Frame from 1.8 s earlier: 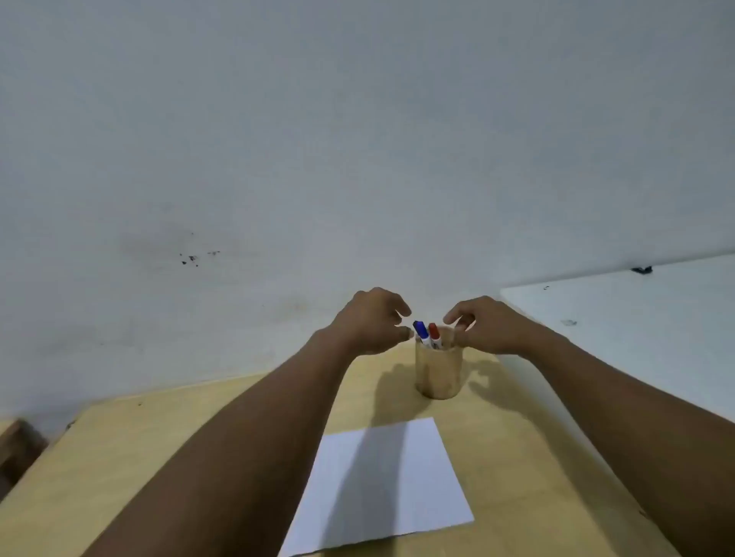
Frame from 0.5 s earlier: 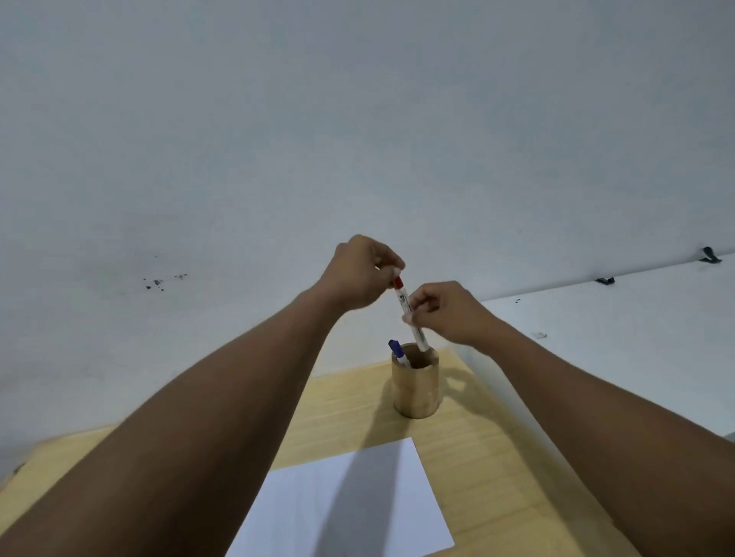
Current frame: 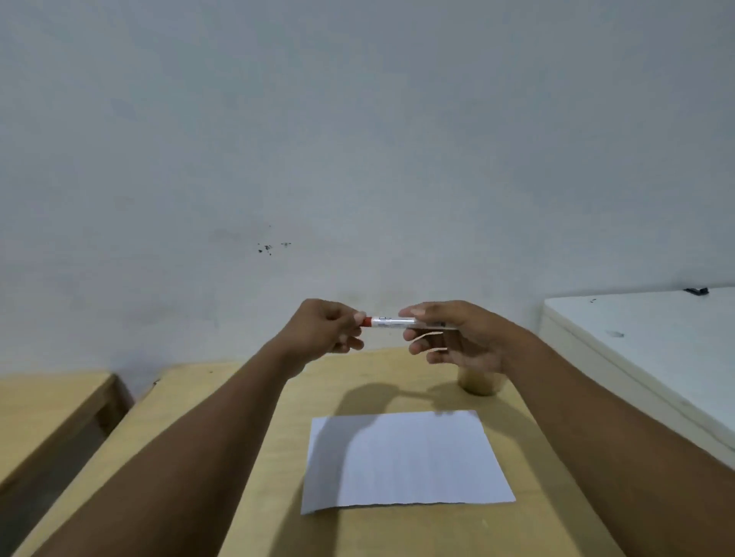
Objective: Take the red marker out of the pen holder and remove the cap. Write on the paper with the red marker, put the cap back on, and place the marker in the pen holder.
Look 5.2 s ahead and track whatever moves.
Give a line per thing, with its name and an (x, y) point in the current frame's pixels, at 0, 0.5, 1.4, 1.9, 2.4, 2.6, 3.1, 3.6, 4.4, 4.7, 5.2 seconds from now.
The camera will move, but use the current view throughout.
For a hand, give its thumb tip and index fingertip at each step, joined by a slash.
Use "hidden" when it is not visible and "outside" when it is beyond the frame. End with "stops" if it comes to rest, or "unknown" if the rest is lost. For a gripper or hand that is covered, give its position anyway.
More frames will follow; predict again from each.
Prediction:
red marker: (407, 323) (371, 366) (357, 383) (350, 398) (354, 390) (395, 364) (458, 332) (482, 336) (502, 307) (495, 318) (492, 325)
red marker cap: (365, 322) (333, 379) (302, 410) (299, 423) (300, 422) (306, 404) (397, 349) (437, 340) (497, 284) (498, 294) (493, 305)
blue marker: (473, 336) (473, 336) (473, 336) (473, 336) (473, 336) (473, 336) (473, 336) (473, 336) (473, 336) (476, 336) (443, 293)
blue marker cap: (469, 326) (469, 326) (469, 326) (469, 326) (469, 326) (469, 326) (469, 326) (469, 326) (469, 326) (470, 326) (423, 281)
left hand: (360, 316)/(364, 328) (336, 384)/(336, 384) (298, 404)/(298, 432) (294, 414)/(286, 437) (296, 414)/(289, 436) (305, 403)/(300, 424) (398, 357)/(399, 355) (438, 344)/(437, 350) (492, 308)/(486, 289) (471, 327)/(474, 322) (422, 272)/(418, 279)
right hand: (411, 317)/(399, 321) (348, 360)/(350, 375) (325, 393)/(334, 399) (316, 412)/(325, 414) (320, 400)/(326, 407) (361, 351)/(364, 365) (434, 330)/(430, 341) (455, 326)/(454, 339) (495, 311)/(497, 305) (486, 331)/(497, 326) (452, 292)/(454, 295)

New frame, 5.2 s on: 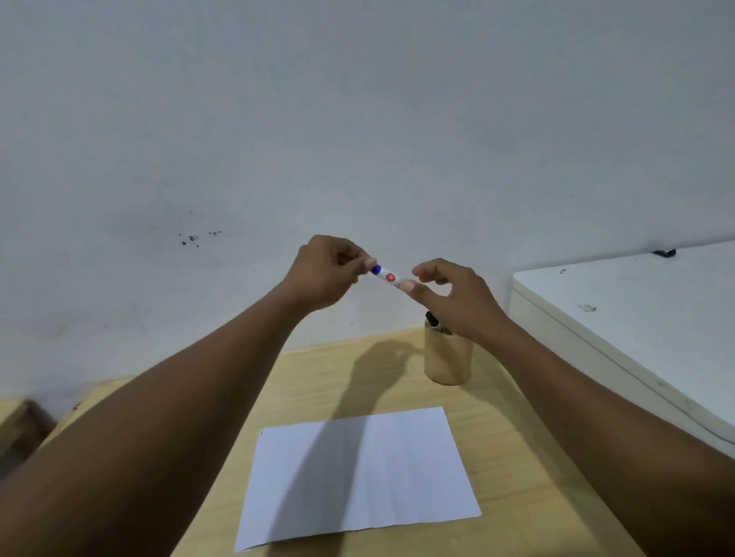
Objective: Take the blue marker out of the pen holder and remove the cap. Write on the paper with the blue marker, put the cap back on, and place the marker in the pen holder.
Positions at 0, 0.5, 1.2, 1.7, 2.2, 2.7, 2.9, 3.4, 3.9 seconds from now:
blue marker: (397, 281) (299, 363) (308, 400) (307, 404) (345, 371) (393, 329) (411, 327) (426, 282) (450, 307)
blue marker cap: (374, 269) (245, 373) (236, 437) (239, 435) (239, 423) (327, 337) (359, 335) (386, 275) (444, 285)
left hand: (372, 259)/(369, 267) (238, 357)/(241, 392) (223, 423)/(236, 454) (226, 420)/(240, 448) (226, 409)/(235, 438) (318, 341)/(319, 341) (352, 338)/(349, 337) (379, 279)/(373, 279) (430, 305)/(434, 273)
right hand: (406, 281)/(411, 282) (262, 360)/(261, 372) (276, 419)/(279, 420) (271, 425)/(278, 425) (309, 371)/(309, 379) (371, 324)/(362, 334) (390, 319)/(385, 329) (447, 274)/(455, 283) (455, 328)/(457, 327)

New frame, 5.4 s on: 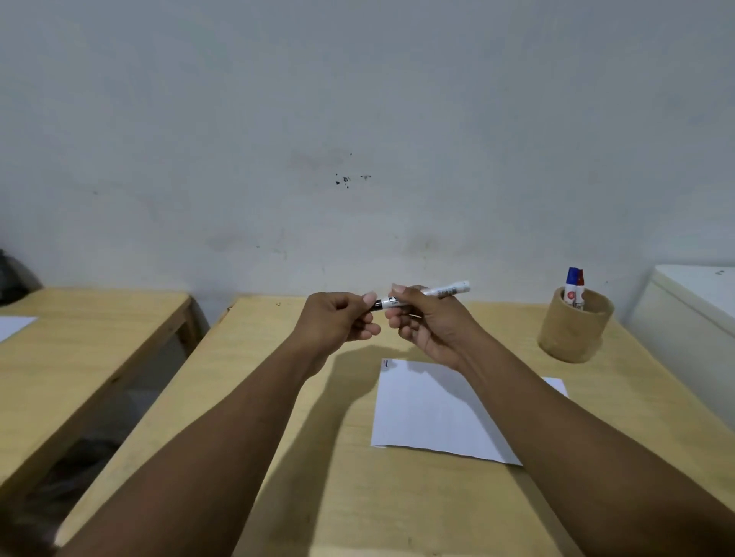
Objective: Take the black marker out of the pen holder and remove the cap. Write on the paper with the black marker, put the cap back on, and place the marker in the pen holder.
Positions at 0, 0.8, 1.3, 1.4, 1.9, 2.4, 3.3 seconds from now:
black marker: (421, 296) (430, 340) (430, 343) (437, 334) (505, 286) (571, 295) (585, 285)
black marker cap: (376, 304) (372, 362) (373, 362) (372, 363) (421, 293) (512, 298) (592, 258)
left hand: (371, 295)/(374, 314) (375, 353)/(378, 369) (376, 354)/(376, 369) (376, 353)/(377, 370) (421, 295)/(421, 293) (513, 296)/(511, 300) (590, 268)/(594, 255)
right hand: (392, 288)/(394, 301) (402, 351)/(406, 356) (401, 356)/(407, 358) (411, 341)/(413, 347) (472, 269)/(473, 287) (532, 275)/(538, 295) (586, 299)/(589, 298)

